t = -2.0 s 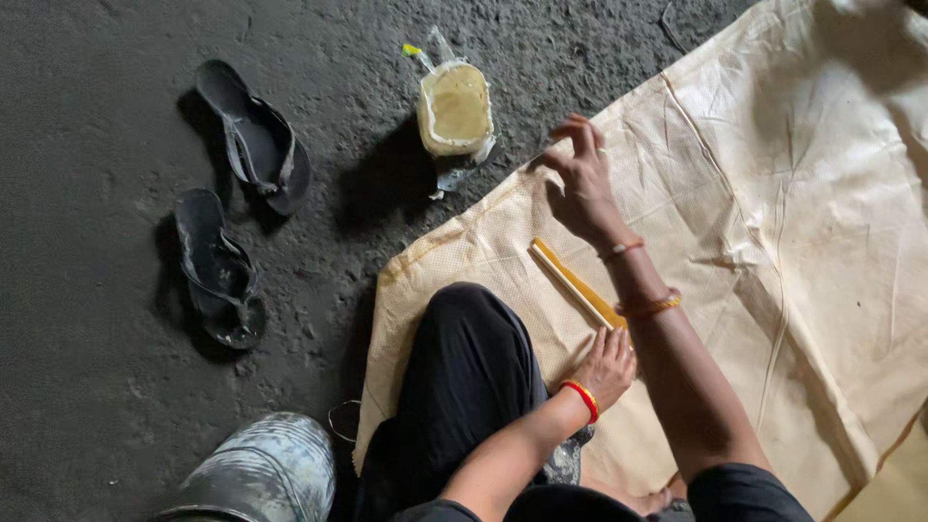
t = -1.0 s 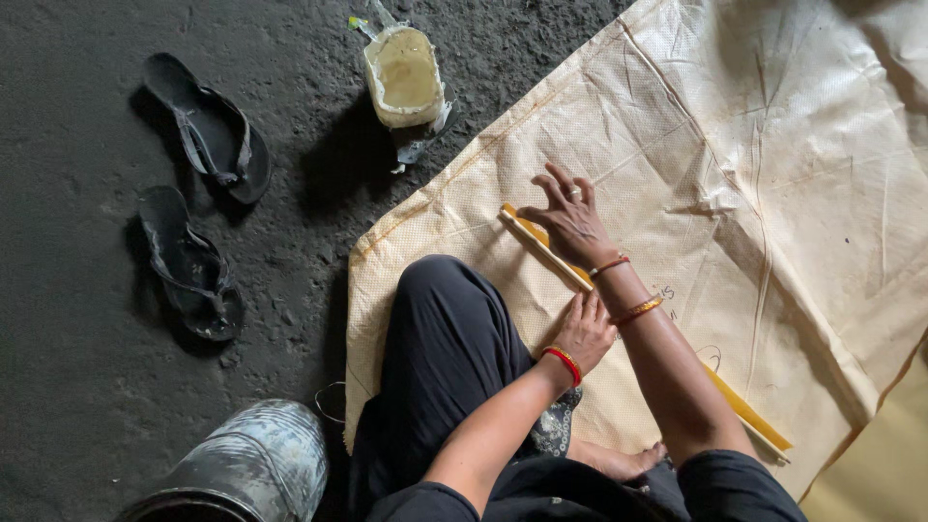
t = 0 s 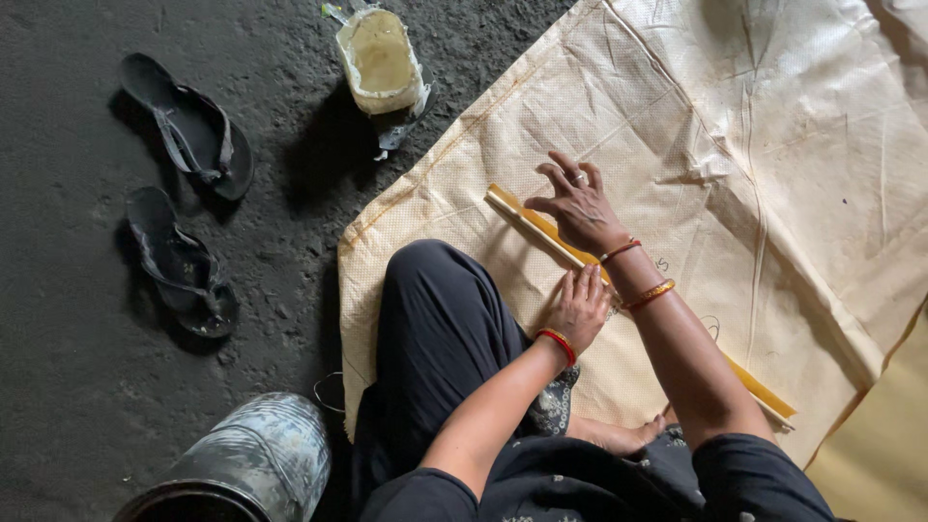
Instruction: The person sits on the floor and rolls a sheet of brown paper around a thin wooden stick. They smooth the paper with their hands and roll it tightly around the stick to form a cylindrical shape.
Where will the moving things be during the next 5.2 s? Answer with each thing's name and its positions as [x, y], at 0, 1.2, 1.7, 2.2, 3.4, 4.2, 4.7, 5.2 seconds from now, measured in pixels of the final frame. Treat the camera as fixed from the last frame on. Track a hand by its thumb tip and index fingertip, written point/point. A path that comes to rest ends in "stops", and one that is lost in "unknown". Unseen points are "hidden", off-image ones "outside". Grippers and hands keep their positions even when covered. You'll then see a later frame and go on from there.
thin stick wrapped in brown paper: [606, 287] [618, 295] [616, 297] [616, 295] [610, 290] [696, 341] [626, 305] [605, 308]
left hand: [606, 305]/[607, 283] [590, 298]/[611, 268] [590, 302]/[599, 278] [585, 302]/[604, 272] [599, 305]/[608, 278] [632, 308]/[633, 275] [606, 312]/[620, 286] [555, 314]/[579, 278]
right hand: [553, 205]/[522, 207] [602, 252]/[568, 242] [655, 281]/[610, 270] [644, 287]/[602, 271] [600, 206]/[580, 189] [416, 97]/[412, 103] [542, 167]/[506, 156] [677, 400]/[688, 364]

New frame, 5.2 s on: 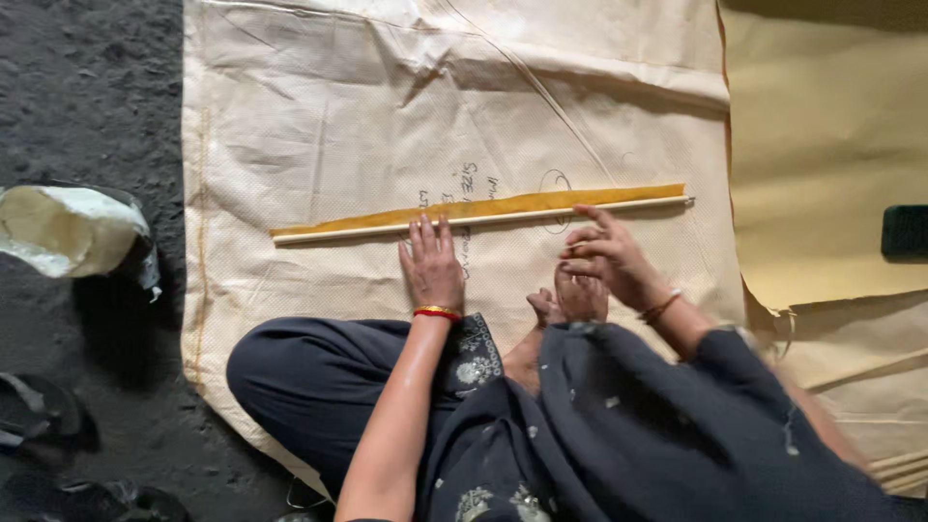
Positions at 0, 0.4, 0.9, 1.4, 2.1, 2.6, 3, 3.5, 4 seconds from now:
thin stick wrapped in brown paper: [483, 220] [480, 230] [479, 232] [472, 234] [466, 233] stops
left hand: [451, 259]/[440, 216] [426, 269]/[418, 227] [425, 270]/[415, 230] [424, 271]/[414, 232] [420, 269]/[411, 231] stops
right hand: [583, 249]/[576, 210] [537, 239]/[549, 201] [486, 260]/[496, 208] [563, 239]/[593, 201] [599, 241]/[627, 199] [600, 247]/[620, 202] [597, 249]/[614, 199] [615, 247]/[630, 197] [645, 241]/[663, 190]

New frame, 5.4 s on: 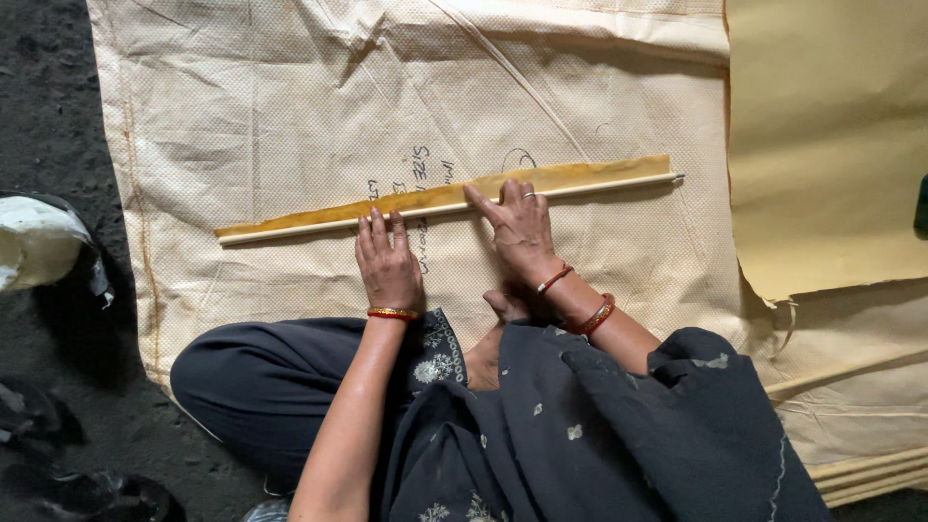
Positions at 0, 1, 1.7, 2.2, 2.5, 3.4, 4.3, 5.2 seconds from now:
thin stick wrapped in brown paper: [451, 209] [458, 218] [470, 159] [448, 123] [446, 130] [449, 201] [453, 229] [465, 238]
left hand: [406, 251]/[391, 211] [422, 247]/[388, 214] [397, 123]/[343, 84] [380, 90]/[344, 55] [427, 133]/[411, 131] [392, 138]/[347, 106] [375, 177]/[326, 148] [384, 221]/[345, 190]
right hand: [502, 217]/[466, 185] [523, 175]/[553, 130] [489, 114]/[521, 70] [474, 85]/[504, 38] [491, 80]/[525, 19] [607, 102]/[659, 59] [574, 157]/[617, 116] [609, 198]/[651, 162]

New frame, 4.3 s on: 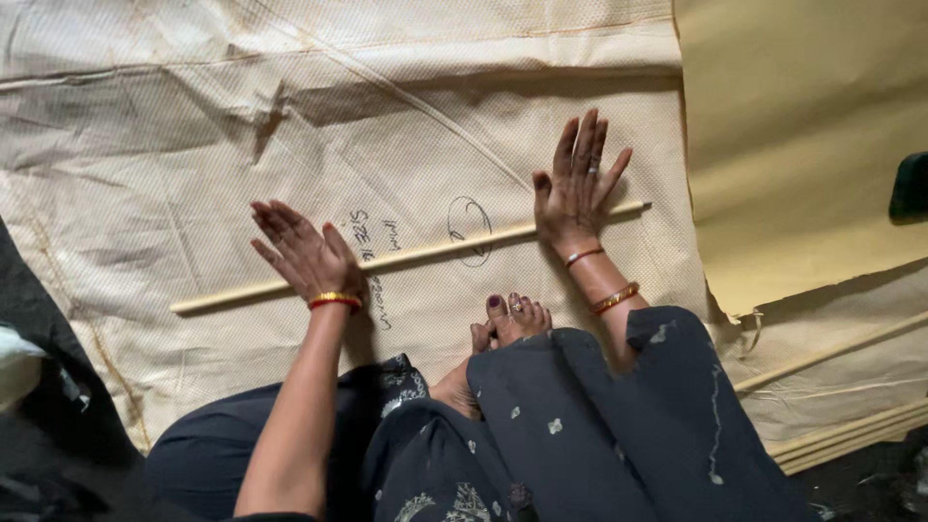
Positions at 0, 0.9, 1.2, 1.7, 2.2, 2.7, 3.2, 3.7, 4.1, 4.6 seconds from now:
thin stick wrapped in brown paper: [413, 257] [430, 257] [427, 210] [445, 264] [420, 193] [446, 289] [424, 233] [420, 286] [408, 239] [421, 284]
left hand: [324, 209]/[264, 189] [346, 246]/[298, 223] [323, 150]/[270, 121] [297, 282]/[243, 270] [298, 166]/[259, 154] [388, 292]/[340, 279] [342, 178]/[286, 156] [459, 270]/[417, 243] [429, 160]/[376, 130] [369, 313]/[318, 298]
right hand: [530, 162]/[573, 109] [573, 198]/[616, 152] [556, 109]/[600, 50] [583, 219]/[613, 174] [576, 139]/[642, 64] [558, 264]/[594, 217] [515, 142]/[557, 78] [550, 262]/[582, 213] [535, 150]/[575, 88] [486, 306]/[500, 253]

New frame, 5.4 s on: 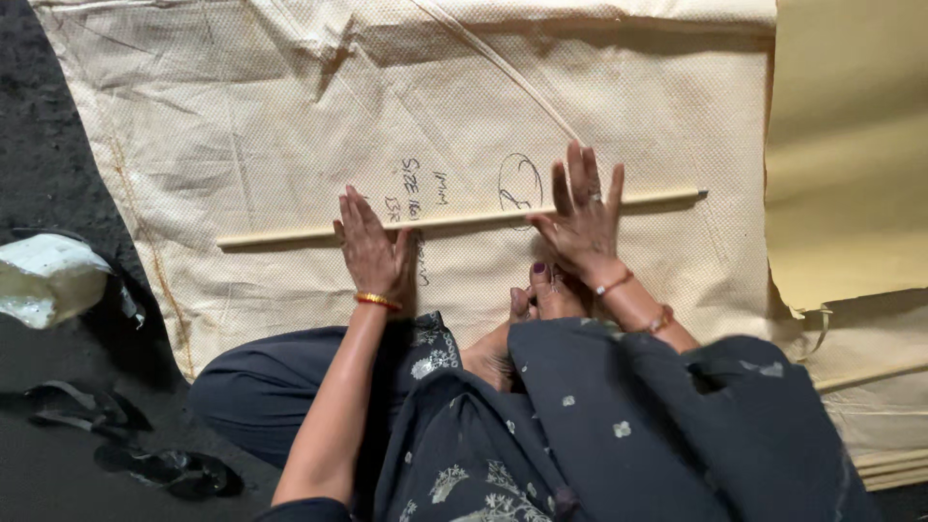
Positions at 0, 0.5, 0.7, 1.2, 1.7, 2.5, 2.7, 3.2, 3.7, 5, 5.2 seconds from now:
thin stick wrapped in brown paper: [463, 219] [500, 246] [502, 212] [505, 228] [506, 202] [498, 241] [489, 216] [482, 154] [469, 239] [441, 165] [448, 170]
left hand: [411, 220]/[352, 187] [414, 243]/[361, 223] [403, 169]/[349, 144] [395, 239]/[353, 198] [333, 202]/[289, 166] [386, 242]/[337, 220] [369, 192]/[321, 171] [429, 176]/[400, 163] [425, 217]/[379, 192] [494, 76]/[461, 26] [428, 186]/[385, 162]
right hand: [525, 220]/[553, 159] [631, 242]/[685, 208] [645, 161]/[709, 121] [645, 235]/[707, 185] [674, 170]/[714, 121] [633, 234]/[684, 197] [644, 177]/[708, 133] [626, 176]/[693, 113] [602, 222]/[653, 180] [629, 69]/outside [556, 192]/[599, 138]

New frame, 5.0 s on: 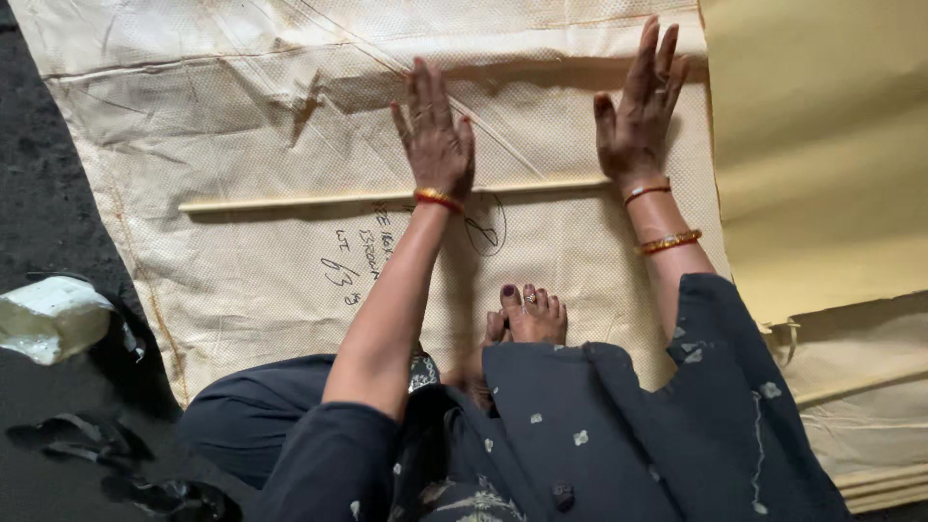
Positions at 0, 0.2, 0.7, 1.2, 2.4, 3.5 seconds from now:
thin stick wrapped in brown paper: [418, 196] [427, 200] [455, 272] [461, 200] [478, 233] [462, 257]
left hand: [465, 112]/[430, 69] [411, 215]/[369, 194] [397, 261]/[356, 238] [382, 194]/[344, 169] [328, 265]/[301, 259] [418, 264]/[382, 230]
right hand: [586, 100]/[642, 28] [531, 216]/[565, 165] [572, 246]/[619, 207] [563, 180]/[596, 130] [613, 216]/[653, 166] [561, 264]/[596, 218]

